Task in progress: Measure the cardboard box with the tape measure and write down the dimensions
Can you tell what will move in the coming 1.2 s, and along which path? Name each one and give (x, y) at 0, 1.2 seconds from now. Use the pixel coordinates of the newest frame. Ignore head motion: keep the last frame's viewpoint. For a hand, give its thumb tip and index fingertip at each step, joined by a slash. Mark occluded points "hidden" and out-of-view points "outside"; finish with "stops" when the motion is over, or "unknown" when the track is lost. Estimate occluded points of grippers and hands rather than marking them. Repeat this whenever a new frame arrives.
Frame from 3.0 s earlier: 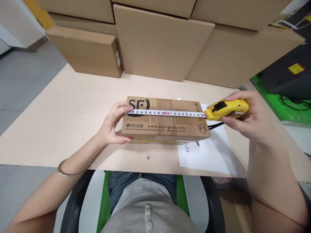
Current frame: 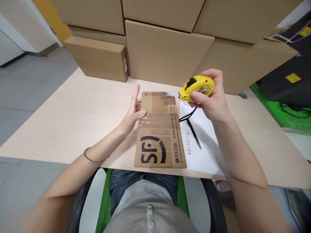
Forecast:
brown SF Express cardboard box: (160, 130) (152, 132)
yellow tape measure: (198, 88) (159, 126)
left hand: (145, 111)/(139, 84) (155, 115)/(164, 109)
right hand: (187, 93)/(197, 76) (152, 128)/(156, 117)

